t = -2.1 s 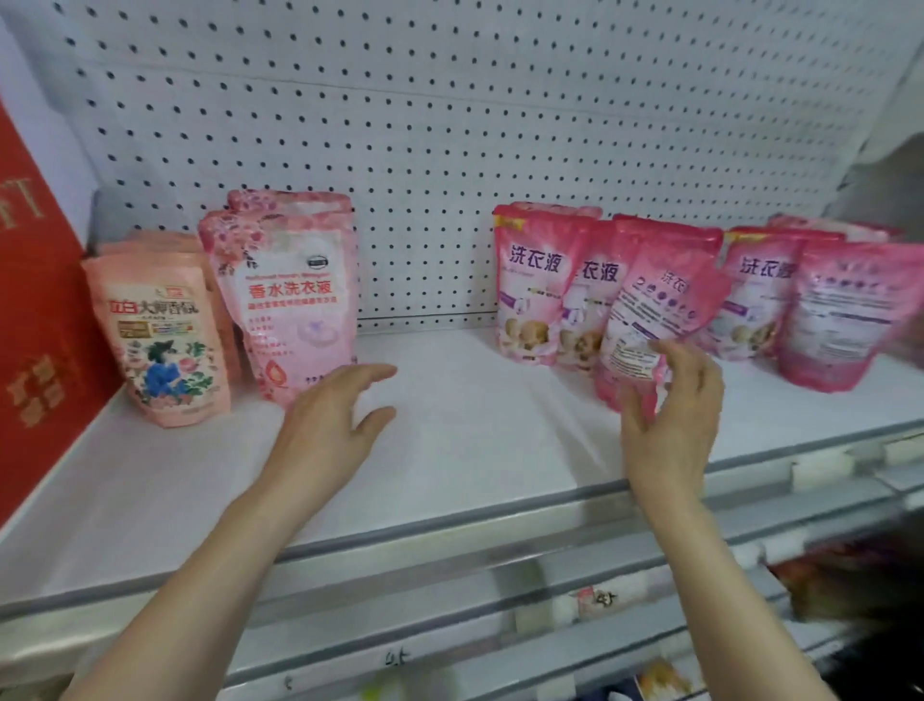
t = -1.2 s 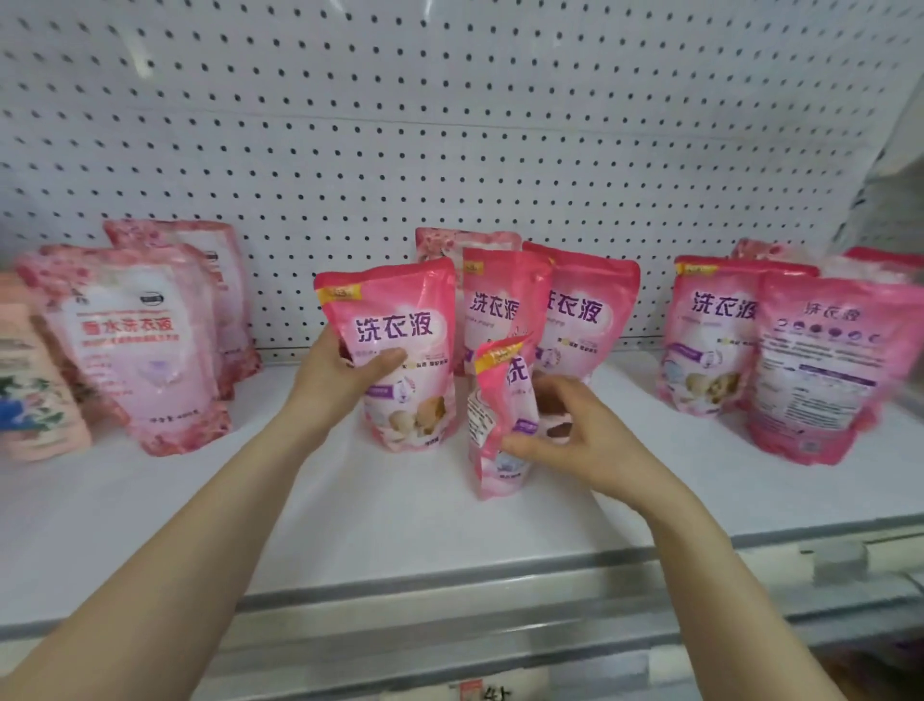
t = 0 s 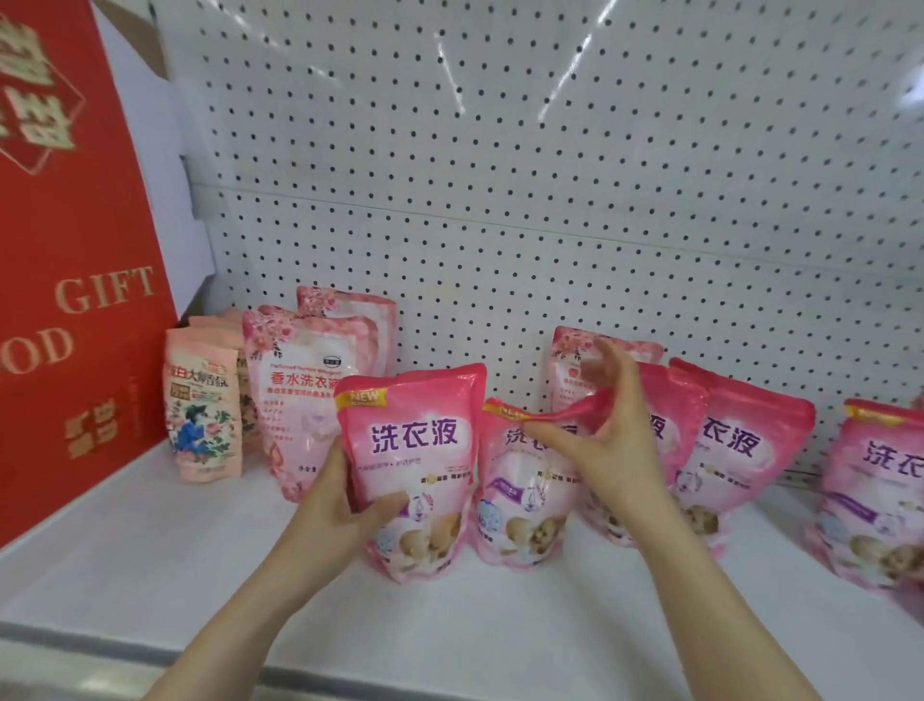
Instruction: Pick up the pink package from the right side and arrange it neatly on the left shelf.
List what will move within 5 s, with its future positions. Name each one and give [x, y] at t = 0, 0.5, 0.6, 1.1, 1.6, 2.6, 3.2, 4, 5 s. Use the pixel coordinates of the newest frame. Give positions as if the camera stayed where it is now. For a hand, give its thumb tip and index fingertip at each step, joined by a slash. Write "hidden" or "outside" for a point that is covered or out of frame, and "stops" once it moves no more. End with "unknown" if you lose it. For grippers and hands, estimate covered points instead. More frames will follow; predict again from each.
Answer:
hot pink detergent pouch: [525, 484] [491, 382] [481, 371] [473, 366] [487, 323] stops
hot pink detergent pouch: [414, 470] [413, 470] [413, 469] [423, 472] [453, 462] [477, 403] [469, 342] stops
hot pink detergent pouch: [657, 441] [657, 441] [657, 441] [657, 441] [657, 441] [657, 441] [640, 463] [411, 517] [493, 469]
hot pink detergent pouch: [729, 451] [729, 451] [729, 451] [729, 451] [729, 451] [729, 451] [744, 463] [497, 424] [485, 362]
left hand: [401, 501]/[385, 436] [403, 482]/[397, 447] [403, 483]/[398, 448] [409, 483]/[404, 446] [449, 463]/[433, 421] [496, 493]/[490, 456] [633, 450]/[623, 437] [399, 491]/[393, 467] [491, 532]/[478, 455]
right hand: [516, 431]/[576, 349] [477, 342]/[490, 347] [469, 336]/[480, 341] [461, 319]/[480, 337] [450, 378]/[463, 389] [690, 357]/[703, 334] [738, 386]/[736, 400] [488, 339]/[488, 352] [512, 366]/[510, 377]

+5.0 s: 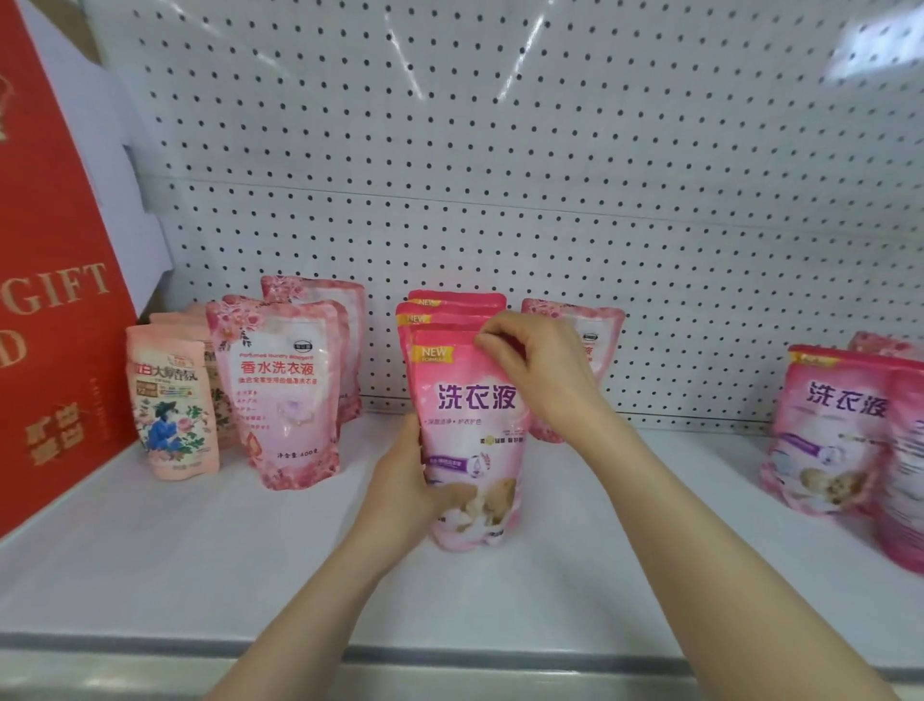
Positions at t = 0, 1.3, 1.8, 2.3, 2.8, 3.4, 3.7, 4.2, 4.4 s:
pale pink floral detergent pouch: [580, 354] [669, 424] [369, 505] [264, 420] [270, 424] [294, 429] stops
hot pink detergent pouch: [904, 470] [904, 470] [904, 470] [904, 470] [904, 470] [904, 470] [904, 470] [904, 470] outside
left hand: [472, 495]/[454, 423] [479, 510]/[428, 450] [268, 488]/[282, 467] [263, 514]/[249, 448] [269, 518]/[252, 454] [397, 578]/[402, 532] [729, 634]/[734, 582] [848, 485]/[781, 416] [853, 459]/[782, 401]
right hand: [480, 335]/[479, 346] [702, 319]/[694, 330] [401, 377]/[412, 403] [253, 331]/[270, 347] [271, 330]/[293, 350] [557, 588]/[560, 544] [915, 642]/[914, 589] outside outside

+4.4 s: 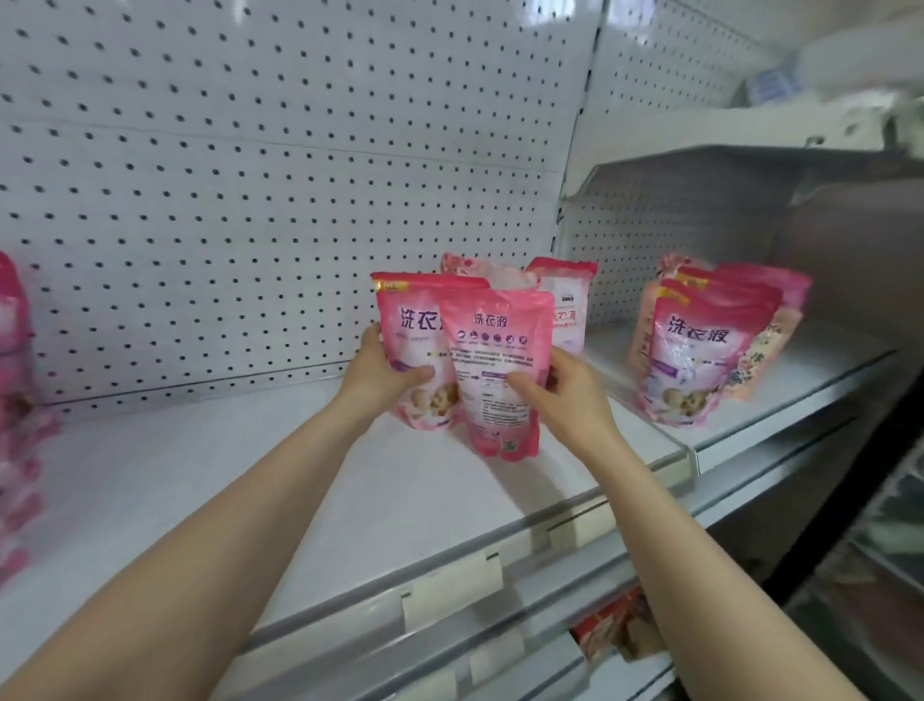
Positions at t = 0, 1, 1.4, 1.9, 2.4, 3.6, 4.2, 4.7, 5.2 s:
hot pink detergent pouch: [422, 351] [395, 408] [303, 465] [100, 489] [139, 458] [159, 354] [157, 360] [167, 347] [167, 347]
hot pink detergent pouch: [498, 371] [459, 395] [445, 397] [193, 314] [175, 322] [168, 270] stops
pale pink floral detergent pouch: [488, 272] [488, 272] [488, 272] [488, 272] [488, 272] [488, 272] [488, 272] [488, 272] [490, 313]
pale pink floral detergent pouch: [563, 311] [563, 311] [563, 311] [563, 311] [563, 311] [563, 311] [563, 311] [563, 311] [548, 342]
left hand: [434, 374]/[392, 330] [404, 430]/[379, 391] [295, 479]/[270, 446] [87, 513]/[31, 465] [127, 479]/[77, 432] [194, 429]/[84, 360] [195, 445]/[97, 377] [388, 416]/[360, 362] [515, 346]/[454, 316]
right hand: [510, 376]/[515, 367] [464, 390]/[471, 358] [436, 391]/[434, 362] [164, 290]/[181, 286] [172, 259]/[170, 286] [127, 270]/[122, 269] [217, 287]/[201, 260] [556, 356]/[559, 323] [541, 343]/[571, 324]

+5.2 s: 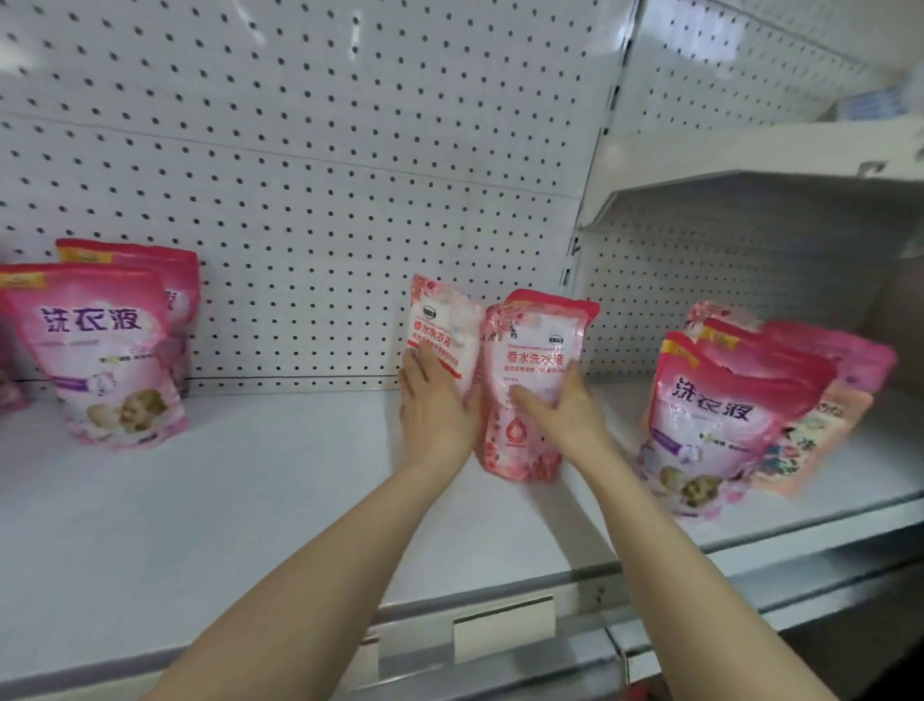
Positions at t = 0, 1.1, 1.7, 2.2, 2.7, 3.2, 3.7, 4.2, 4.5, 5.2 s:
pale pink floral detergent pouch: [440, 347] [384, 402] [358, 424] [334, 443] [234, 461] [149, 463] [117, 439] [131, 438] [197, 428] [278, 353]
pale pink floral detergent pouch: [527, 387] [485, 391] [476, 413] [435, 473] [394, 505] [363, 471] [298, 338] [306, 341] [295, 270] [295, 270]
left hand: [480, 387]/[417, 345] [355, 400]/[366, 384] [313, 412]/[327, 401] [283, 429]/[307, 418] [171, 432]/[188, 435] [79, 435]/[98, 412] [45, 411]/[66, 393] [64, 409]/[84, 389] [135, 398]/[154, 381] [97, 345]/[113, 302]
right hand: [507, 387]/[559, 370] [498, 412]/[482, 385] [492, 359]/[477, 359] [415, 364]/[390, 356] [365, 504]/[378, 451] [329, 424]/[349, 427] [303, 305]/[314, 295] [313, 285]/[315, 283] [237, 270]/[240, 259] [269, 264]/[287, 272]

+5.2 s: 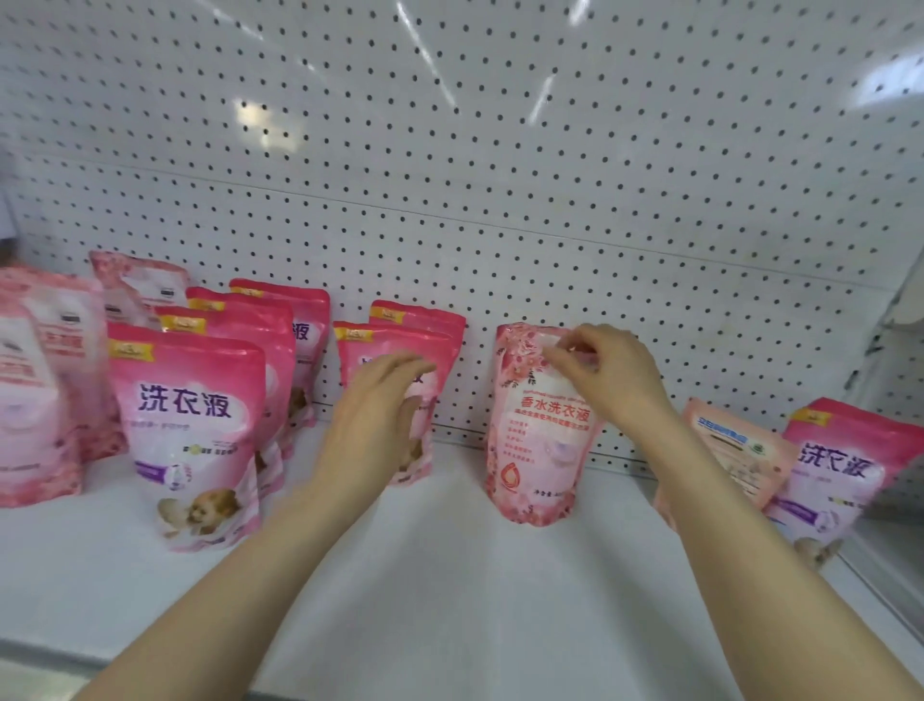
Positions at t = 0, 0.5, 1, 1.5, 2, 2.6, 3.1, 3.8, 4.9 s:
small peach detergent pouch: [733, 460] [733, 460] [733, 460] [715, 523] [666, 536] [232, 568] [148, 552] [9, 549] outside
hot pink detergent pouch: [834, 481] [834, 481] [844, 518] [829, 539] [811, 537] [449, 487] [372, 433] stops
left hand: [410, 401]/[426, 365] [489, 376]/[500, 345] [738, 450]/[763, 414] [735, 479]/[740, 456] [638, 498]/[646, 488] [193, 537]/[206, 516] [137, 508]/[147, 483] [17, 521]/outside outside
right hand: [550, 343]/[556, 350] [835, 421]/[816, 367] [881, 446]/[848, 436] [823, 445]/[846, 437] [822, 500]/[838, 498] [459, 429]/[489, 414] [380, 395]/[398, 386] [127, 455]/[92, 462] outside

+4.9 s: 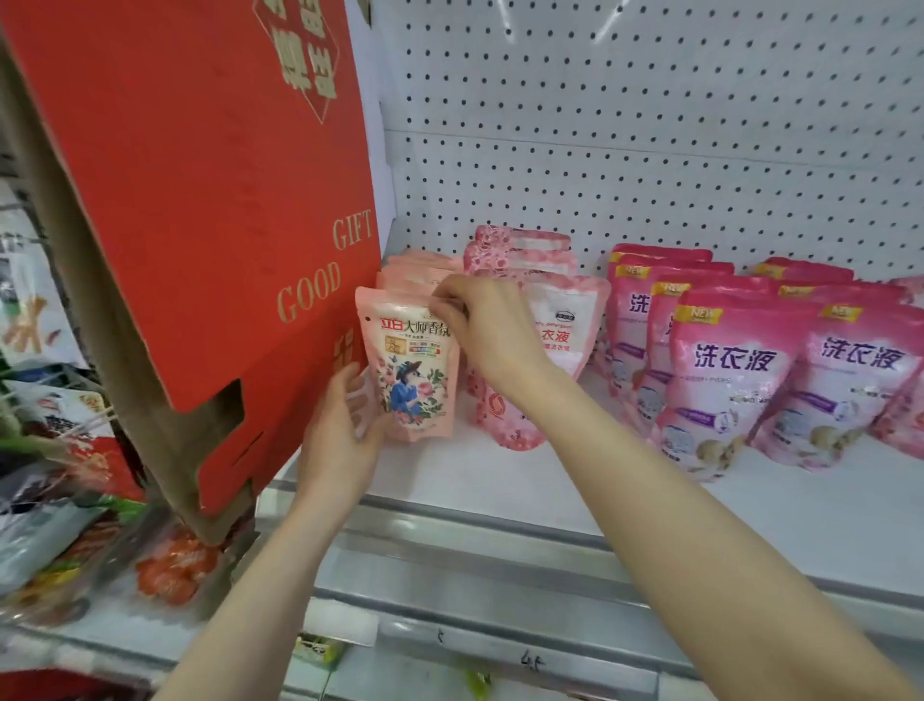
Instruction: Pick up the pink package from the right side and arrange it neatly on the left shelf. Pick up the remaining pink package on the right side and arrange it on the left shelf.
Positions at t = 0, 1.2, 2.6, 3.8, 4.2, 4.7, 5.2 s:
left hand: [390, 413]/[360, 362] [616, 499]/[628, 470] outside outside outside outside outside/[884, 525]
right hand: [433, 302]/[433, 308] [750, 534]/[751, 496] outside outside outside outside outside

